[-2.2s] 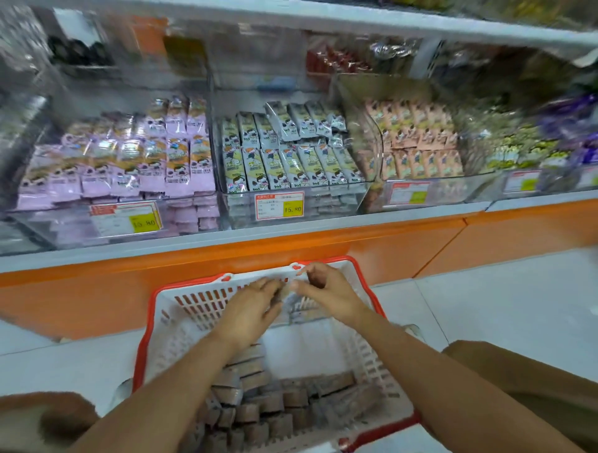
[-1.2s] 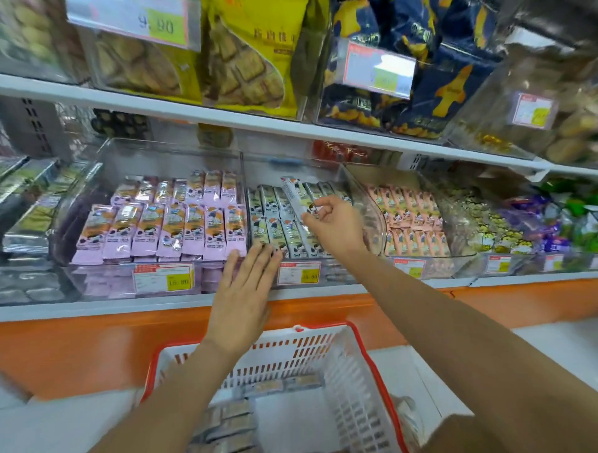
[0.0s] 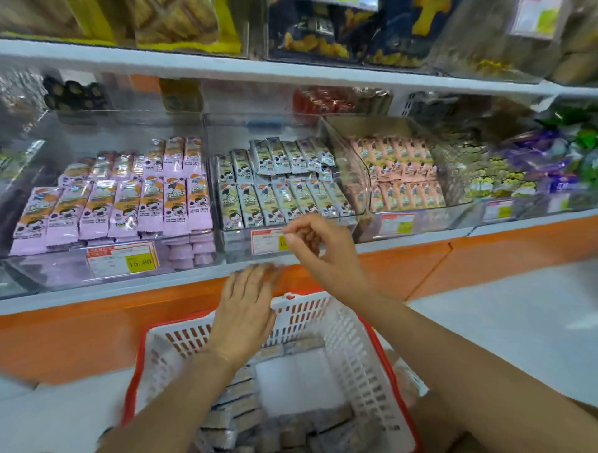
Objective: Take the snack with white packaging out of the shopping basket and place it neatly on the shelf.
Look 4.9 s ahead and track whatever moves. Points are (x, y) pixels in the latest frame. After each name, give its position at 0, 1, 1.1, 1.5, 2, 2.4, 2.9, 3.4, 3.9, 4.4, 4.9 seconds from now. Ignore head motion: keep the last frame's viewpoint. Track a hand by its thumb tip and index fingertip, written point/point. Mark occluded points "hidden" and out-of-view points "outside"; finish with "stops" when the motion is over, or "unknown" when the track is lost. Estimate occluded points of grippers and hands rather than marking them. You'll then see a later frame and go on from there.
white and green snack packet: hidden (323, 427) (324, 425) (295, 361) (284, 308) (278, 294) (279, 182) (241, 158) (248, 159) (248, 165) (248, 165)
left hand: (264, 314)/(274, 268) (242, 349)/(249, 304) (242, 350)/(249, 305) (249, 343)/(253, 304) (274, 324)/(269, 308) (263, 300)/(262, 276) (228, 276)/(228, 216) (225, 277)/(231, 217) (219, 278)/(233, 218) (222, 281)/(230, 219) (225, 349)/(239, 302)
right hand: (291, 235)/(287, 234) (316, 414)/(313, 411) (316, 409)/(313, 407) (299, 343)/(300, 346) (303, 285)/(293, 285) (293, 307)/(293, 293) (287, 191)/(292, 182) (236, 159)/(243, 153) (243, 173)/(247, 151) (284, 198)/(280, 201) (282, 305)/(281, 311)

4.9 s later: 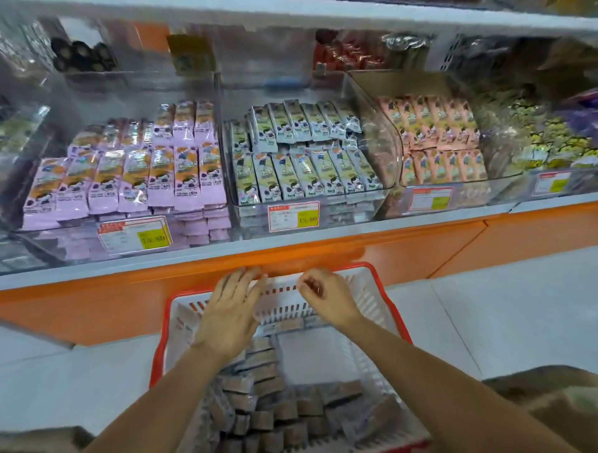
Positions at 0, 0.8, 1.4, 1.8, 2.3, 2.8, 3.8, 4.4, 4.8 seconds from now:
white and green snack packet: (284, 326) (284, 326) (284, 326) (279, 335) (279, 341) (289, 331) (307, 266) (297, 163) (292, 172)
left hand: (244, 325)/(257, 279) (250, 319)/(256, 284) (252, 314)/(258, 282) (252, 317)/(259, 281) (248, 324)/(259, 282) (252, 323)/(259, 283) (274, 270)/(280, 263) (238, 243)/(239, 191) (236, 233)/(238, 184)
right hand: (302, 284)/(301, 290) (307, 315)/(307, 303) (290, 333)/(291, 312) (297, 337)/(297, 331) (279, 343)/(294, 339) (296, 327)/(297, 325) (305, 298)/(311, 281) (300, 184)/(313, 160) (297, 183)/(307, 164)

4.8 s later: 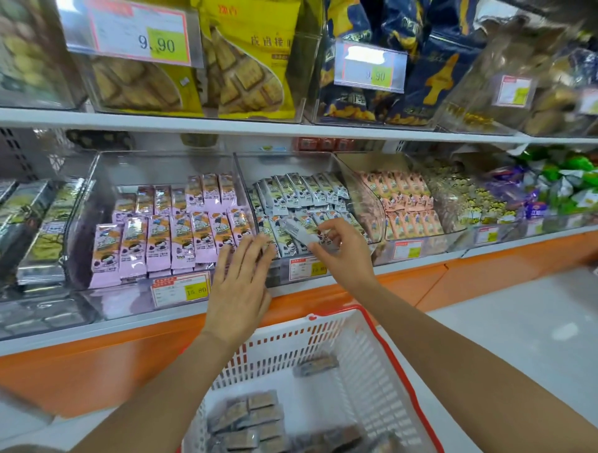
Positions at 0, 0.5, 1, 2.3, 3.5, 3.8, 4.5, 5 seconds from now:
white and green snack packet: (301, 232) (267, 194) (262, 195) (255, 194) stops
white and green snack packet: (316, 365) (316, 365) (316, 365) (316, 365) (318, 373) (309, 371) (336, 353) (361, 299)
left hand: (261, 283)/(264, 243) (252, 270)/(252, 232) (254, 274)/(255, 235) (263, 385)/(273, 329) (264, 370)/(274, 325) (265, 372)/(274, 327) (316, 343)/(323, 332) (335, 300)/(347, 268)
right hand: (311, 241)/(318, 227) (268, 199)/(277, 192) (263, 196)/(259, 194) (316, 353)/(313, 340) (303, 390)/(315, 370) (310, 383)/(315, 371) (353, 358)/(333, 351) (369, 310)/(372, 299)

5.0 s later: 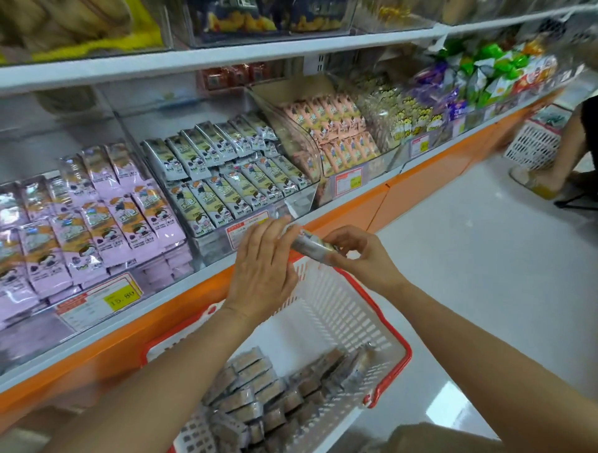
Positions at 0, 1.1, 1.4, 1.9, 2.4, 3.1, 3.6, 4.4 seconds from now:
white and green snack packet: (314, 247) (298, 164) stops
white and green snack packet: (329, 361) (329, 361) (329, 361) (315, 369) (308, 333) (295, 304) (315, 231) (280, 168)
left hand: (287, 258)/(291, 221) (273, 282)/(285, 249) (240, 341)/(251, 293) (239, 342)/(242, 294) (246, 343)/(245, 296) (290, 309)/(292, 297) (278, 255)/(274, 219) (264, 272)/(275, 232)
right hand: (324, 255)/(324, 244) (315, 203)/(316, 199) (299, 305)/(301, 300) (309, 368)/(310, 365) (308, 334)/(306, 336) (316, 297)/(315, 295) (336, 239)/(339, 233) (295, 187)/(296, 184)

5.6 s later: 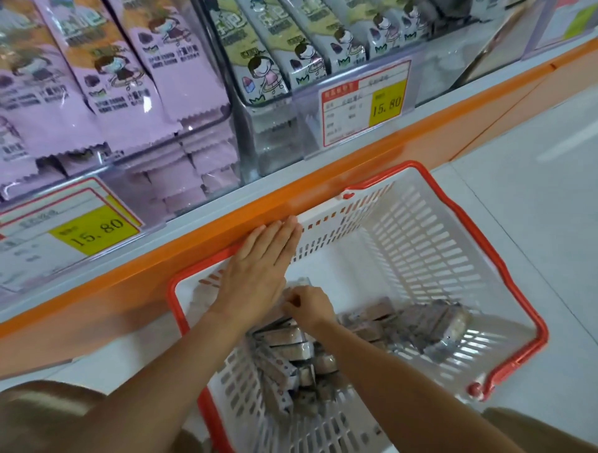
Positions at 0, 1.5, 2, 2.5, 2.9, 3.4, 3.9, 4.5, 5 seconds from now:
white and green snack packet: (278, 313) (519, 132) outside outside outside stops
white and green snack packet: (299, 309) (299, 309) (299, 309) (299, 309) (299, 309) (299, 309) (296, 303) (342, 264) (406, 226)
left hand: (275, 272)/(292, 223) (364, 213)/(372, 128) (347, 173)/(350, 70) (325, 195)/(354, 96) (280, 286)/(295, 222) (260, 287)/(272, 232) (266, 283)/(279, 228) (335, 281)/(324, 246) (395, 232)/(394, 209)
right hand: (288, 303)/(292, 309) (486, 184)/(515, 136) (462, 17)/outside outside (371, 235)/(377, 231) (318, 297)/(322, 287) (311, 294)/(314, 286) (356, 251)/(357, 249) (418, 259)/(426, 232)

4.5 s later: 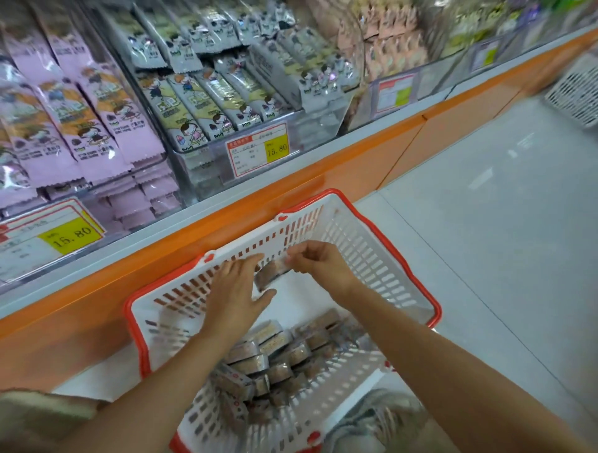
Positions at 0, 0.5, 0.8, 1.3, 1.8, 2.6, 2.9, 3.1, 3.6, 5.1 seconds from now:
white and green snack packet: (274, 270) (308, 231) (339, 159) (267, 73) (262, 86) stops
white and green snack packet: (264, 333) (264, 333) (264, 333) (264, 333) (264, 333) (264, 333) (262, 334) (260, 327) (257, 310) (279, 202)
left hand: (274, 289)/(264, 261) (302, 236)/(302, 221) (263, 238)/(265, 169) (232, 227)/(225, 146) (235, 268)/(250, 210) (211, 308)/(213, 256) (213, 301)/(215, 253) (215, 303)/(213, 252) (215, 303)/(214, 252) (237, 251)/(227, 204)
right hand: (287, 260)/(287, 258) (323, 256)/(325, 235) (348, 195)/(353, 172) (280, 98)/(289, 82) (281, 136)/(286, 131) (271, 323)/(274, 312) (273, 324)/(274, 318) (268, 318)/(269, 315) (267, 297)/(267, 292) (305, 218)/(302, 192)

